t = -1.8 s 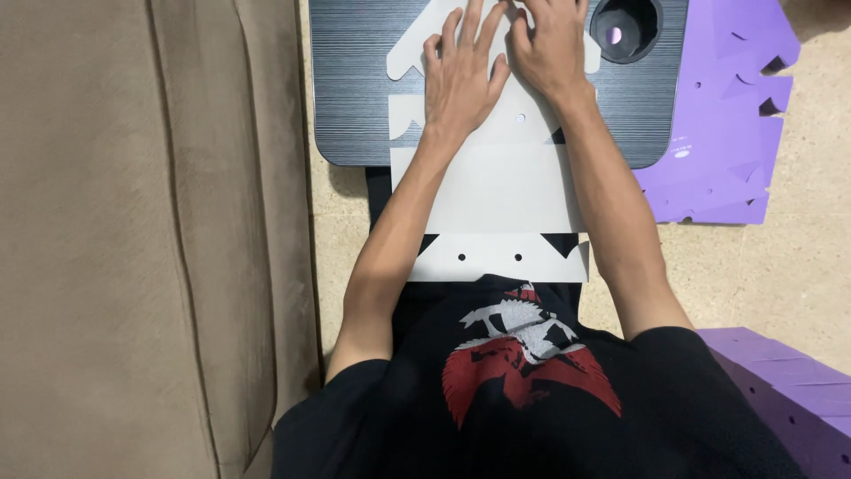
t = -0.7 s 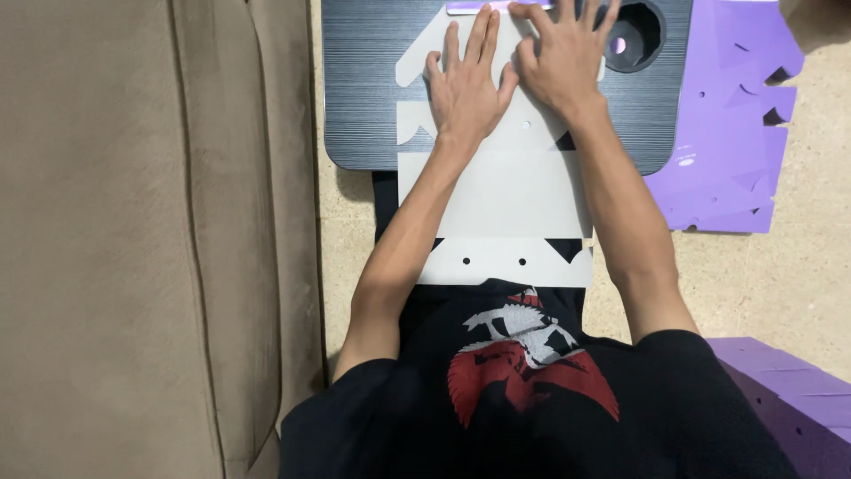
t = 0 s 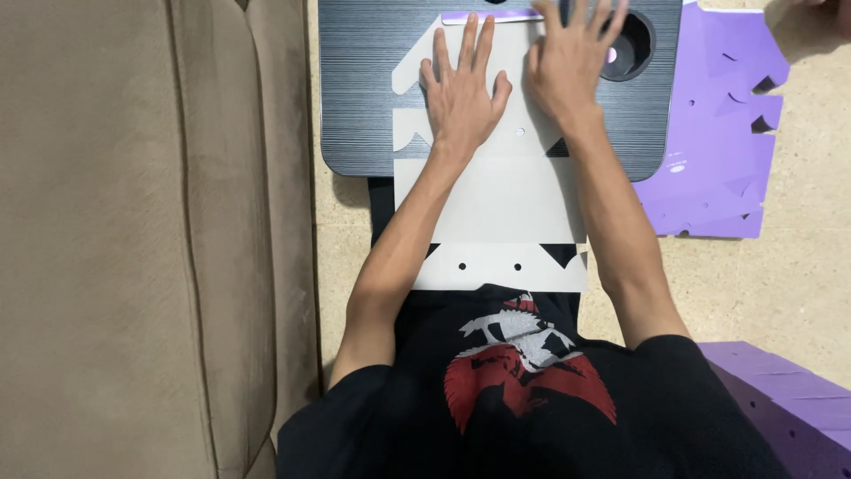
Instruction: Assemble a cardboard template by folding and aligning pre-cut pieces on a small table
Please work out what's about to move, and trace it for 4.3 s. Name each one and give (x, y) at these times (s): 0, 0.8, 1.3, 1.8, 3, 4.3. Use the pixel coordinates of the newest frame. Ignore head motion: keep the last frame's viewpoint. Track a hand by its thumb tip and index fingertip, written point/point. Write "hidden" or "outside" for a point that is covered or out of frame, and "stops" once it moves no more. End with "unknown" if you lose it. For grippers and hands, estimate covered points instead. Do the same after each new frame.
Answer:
left hand: (503, 72)/(488, 18) (493, 69)/(481, 19) (495, 69)/(481, 19) (495, 67)/(480, 18) (490, 70)/(479, 21) (507, 55)/(496, 0)
right hand: (539, 45)/(536, 2) (542, 37)/(540, 18) (510, 42)/(500, 4) (536, 46)/(529, 16) (487, 51)/(486, 8) (518, 53)/(521, 14)

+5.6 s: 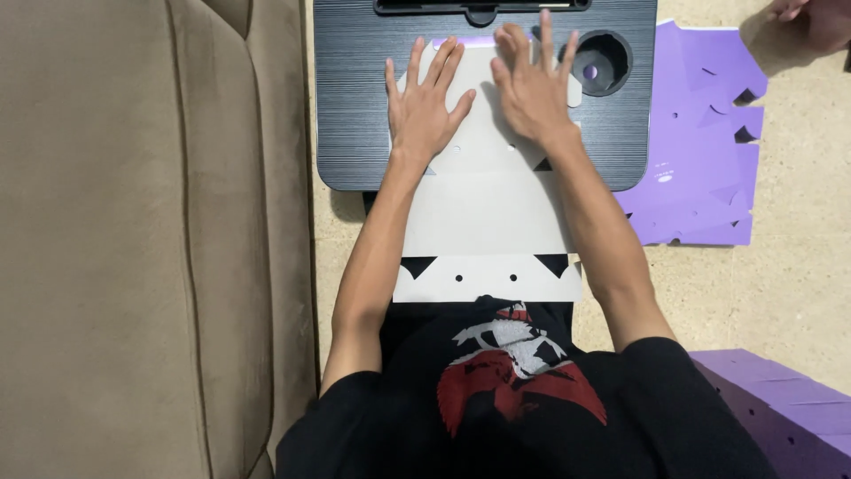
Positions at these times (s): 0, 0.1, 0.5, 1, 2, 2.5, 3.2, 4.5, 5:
left hand: (472, 92)/(459, 45) (474, 92)/(461, 45) (475, 93)/(463, 46) (468, 95)/(468, 57) (514, 95)/(481, 52) (516, 93)/(485, 54) (499, 91)/(516, 55) (505, 88)/(515, 49) (502, 85)/(511, 46)
right hand: (492, 64)/(502, 27) (501, 64)/(511, 30) (504, 78)/(524, 30) (535, 69)/(547, 44) (575, 74)/(568, 62) (538, 104)/(526, 82) (541, 87)/(530, 70) (525, 31)/outside (523, 94)/(539, 40)

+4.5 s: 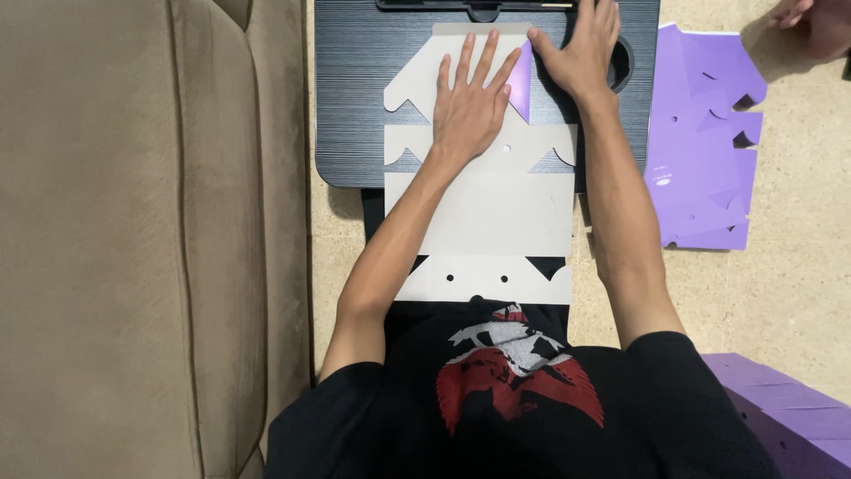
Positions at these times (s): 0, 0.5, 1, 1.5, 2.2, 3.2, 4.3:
left hand: (508, 86)/(519, 46) (505, 83)/(515, 44) (505, 84)/(515, 44) (507, 86)/(517, 47) (506, 86)/(516, 46) (506, 85)/(514, 45) (503, 76)/(498, 40)
right hand: (529, 29)/outside (526, 93)/(544, 38) (519, 118)/(545, 35) (536, 30)/outside (525, 56)/outside (514, 123)/(545, 33) (546, 99)/(536, 101)

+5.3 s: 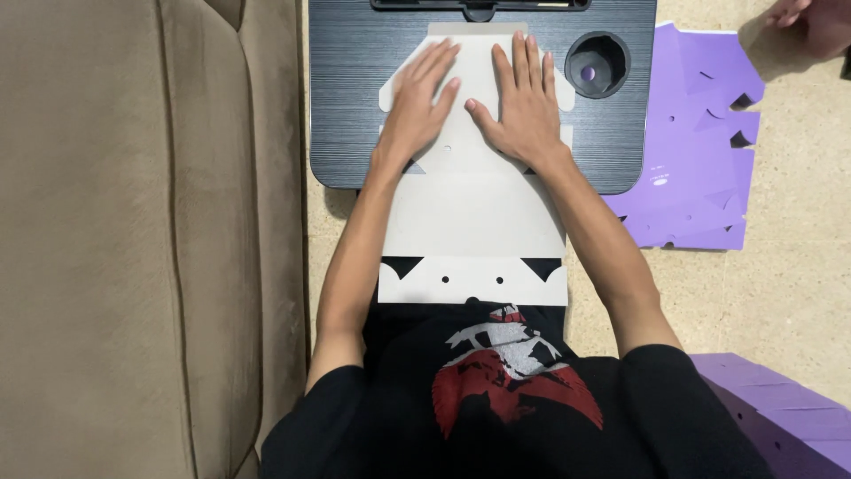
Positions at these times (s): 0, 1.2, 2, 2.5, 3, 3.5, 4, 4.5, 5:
left hand: (458, 81)/(454, 44) (442, 103)/(456, 77) (439, 64)/(437, 29) (427, 46)/(422, 7) (449, 67)/(429, 12) (454, 117)/(432, 21) (441, 67)/(428, 13) (443, 59)/(422, 12) (451, 98)/(433, 20)
right hand: (468, 104)/(497, 47) (468, 104)/(496, 48) (470, 105)/(469, 85) stops

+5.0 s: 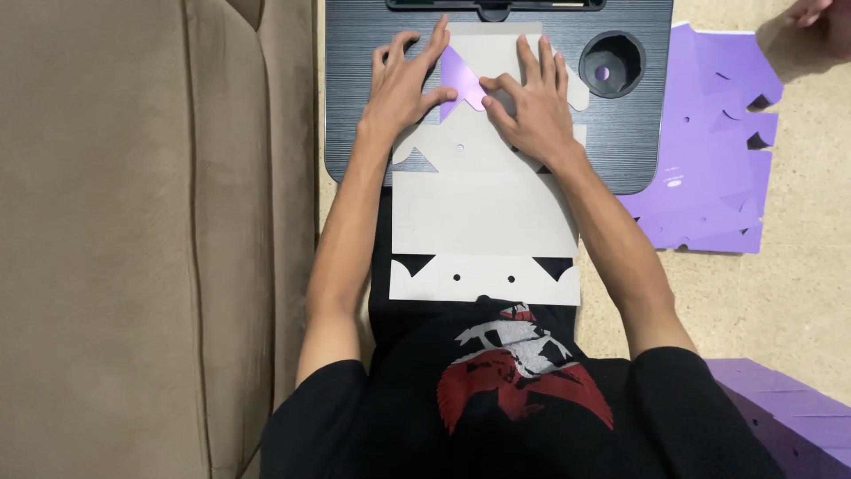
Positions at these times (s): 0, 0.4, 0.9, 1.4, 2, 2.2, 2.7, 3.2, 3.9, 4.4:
white and purple die-cut cardboard box template: (487, 165) (487, 164) (487, 167) (488, 165) (488, 165) (489, 165) (489, 165) (486, 150) stops
left hand: (464, 97)/(448, 19) (458, 138)/(448, 18) (450, 55)/(446, 11) (458, 80)/(443, 12) (459, 131)/(450, 20) (461, 127)/(449, 24) (457, 99)/(444, 23) (426, 66)/(390, 6) (376, 57)/(406, 36) (417, 57)/(432, 44)
right hand: (487, 100)/(488, 85) (488, 99)/(488, 86) (486, 99)/(488, 85) (487, 99)/(488, 85) (490, 97)/(489, 86) (491, 95)/(489, 85) (502, 88)/(508, 67) (507, 72)/(562, 17) (542, 108)/(529, 119) (541, 137)/(520, 148)

